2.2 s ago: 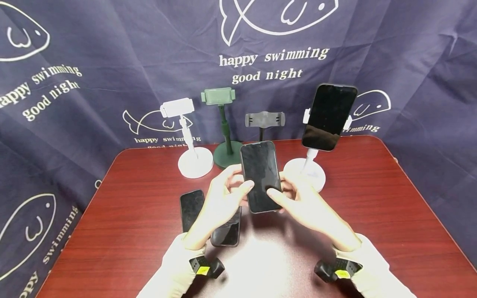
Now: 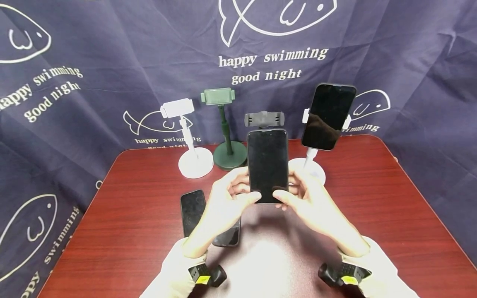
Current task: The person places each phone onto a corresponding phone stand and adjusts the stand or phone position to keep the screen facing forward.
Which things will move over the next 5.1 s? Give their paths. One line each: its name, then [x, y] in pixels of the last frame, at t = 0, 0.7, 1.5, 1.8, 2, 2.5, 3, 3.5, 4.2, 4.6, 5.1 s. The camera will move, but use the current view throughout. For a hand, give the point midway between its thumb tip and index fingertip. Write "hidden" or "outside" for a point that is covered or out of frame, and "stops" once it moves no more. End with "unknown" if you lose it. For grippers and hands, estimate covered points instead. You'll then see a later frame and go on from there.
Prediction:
black smartphone: [268, 166] [271, 172] [270, 170] [272, 166] [274, 161] [279, 150] [280, 136] [272, 123] [268, 118] stops
left hand: [263, 182] [263, 187] [262, 185] [263, 181] [262, 179] [251, 166] [243, 140] [247, 128] [256, 119] [258, 114] [259, 115]
right hand: [278, 187] [285, 179] [285, 184] [287, 177] [288, 173] [291, 160] [293, 148] [285, 136] [280, 128] [279, 130] [283, 126]

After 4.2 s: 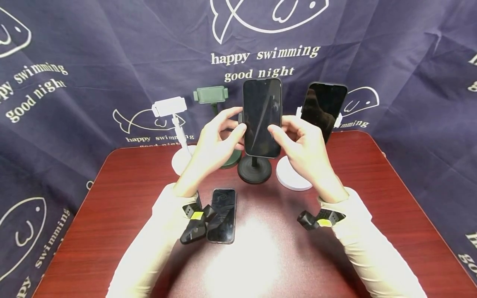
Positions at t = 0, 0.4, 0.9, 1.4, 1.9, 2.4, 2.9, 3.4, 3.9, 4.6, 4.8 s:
right hand: [274, 127] [273, 129] [276, 125] [279, 121] [279, 122] [285, 115] [276, 119] [281, 118] [285, 119] stops

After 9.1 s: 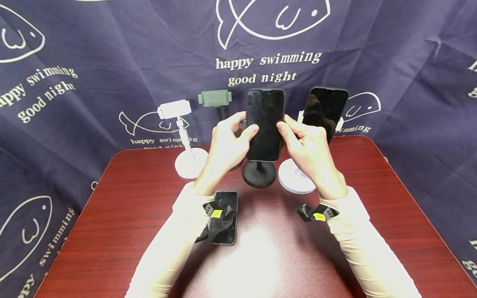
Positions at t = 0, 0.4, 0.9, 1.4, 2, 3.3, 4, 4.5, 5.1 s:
left hand: [261, 121] [261, 122] [262, 121] [262, 119] [261, 120] [251, 156] [223, 139] [215, 123] [213, 103]
right hand: [282, 122] [282, 125] [281, 122] [281, 123] [283, 129] [252, 167] [230, 170] stops

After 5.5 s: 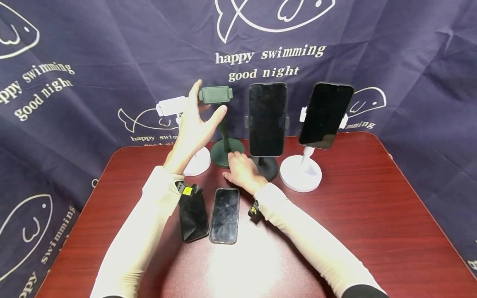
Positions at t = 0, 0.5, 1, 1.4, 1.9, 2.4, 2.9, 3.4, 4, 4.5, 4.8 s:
left hand: [216, 93] [210, 88] [209, 89] [209, 89] [208, 92] [207, 93] [207, 94] [208, 97] [207, 98] [205, 99] [204, 100]
right hand: [231, 167] [232, 165] [236, 162] [239, 162] [239, 163] [239, 164] [239, 167] [240, 169] [242, 171] stops

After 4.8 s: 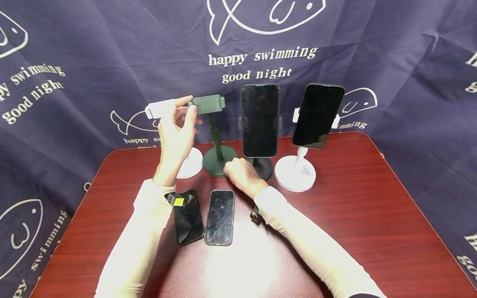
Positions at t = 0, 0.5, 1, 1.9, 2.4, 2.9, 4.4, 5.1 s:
green phone stand: [215, 136] [214, 137] [213, 140] [212, 145] stops
left hand: [197, 102] [196, 105] [195, 107] [192, 113] [191, 116] [192, 117] [214, 174] [213, 189]
right hand: [236, 175] [237, 177] [236, 180] [234, 185] [233, 186] [234, 186] [232, 209] [238, 226]

